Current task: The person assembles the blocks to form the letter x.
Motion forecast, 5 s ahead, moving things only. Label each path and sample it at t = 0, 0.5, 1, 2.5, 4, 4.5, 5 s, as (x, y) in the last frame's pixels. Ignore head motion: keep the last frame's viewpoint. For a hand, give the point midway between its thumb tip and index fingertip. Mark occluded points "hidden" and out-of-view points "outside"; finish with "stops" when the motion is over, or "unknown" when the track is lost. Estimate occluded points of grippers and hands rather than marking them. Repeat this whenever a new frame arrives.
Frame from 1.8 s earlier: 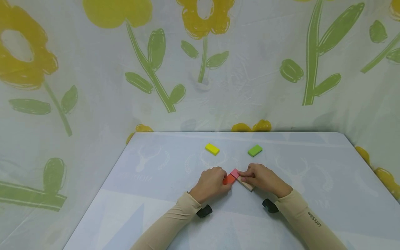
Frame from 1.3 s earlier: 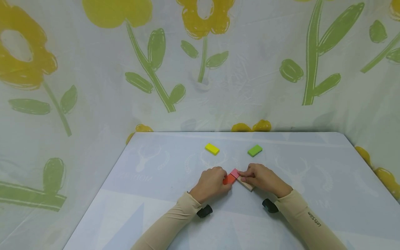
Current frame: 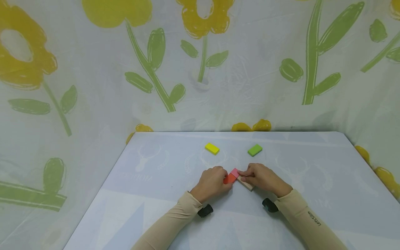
left hand: (227, 184) (227, 184) (227, 183) (226, 174) (231, 180) stops

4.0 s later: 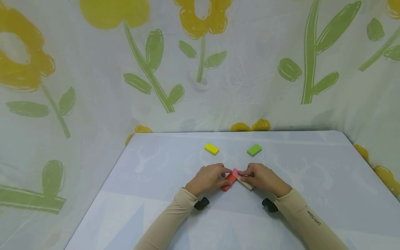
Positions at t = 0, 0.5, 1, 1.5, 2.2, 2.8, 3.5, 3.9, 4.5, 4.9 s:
right hand: (239, 177) (239, 178) (239, 178) (239, 177) (241, 173) (249, 164) (255, 158) (258, 156) (260, 153) (259, 151)

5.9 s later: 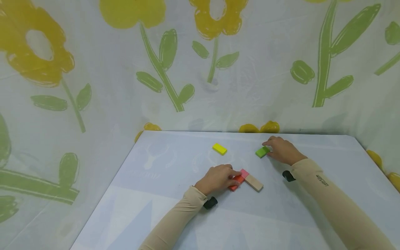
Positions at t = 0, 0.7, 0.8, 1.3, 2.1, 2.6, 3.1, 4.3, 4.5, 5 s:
green rectangular block: (262, 151) (263, 152) (262, 152) (263, 153) (263, 155) (262, 156) (261, 158) (256, 162) (256, 163) (254, 164)
right hand: (265, 152) (264, 153) (264, 154) (265, 155) (265, 157) (265, 158) (263, 160) (259, 164) (259, 164) (256, 165)

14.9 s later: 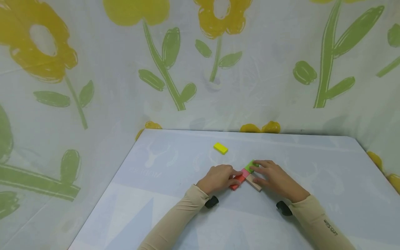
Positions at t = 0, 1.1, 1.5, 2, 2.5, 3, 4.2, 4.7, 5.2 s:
left hand: (240, 180) (240, 180) (240, 180) (240, 180) (240, 179) (240, 180) (221, 152) (218, 145) (218, 147)

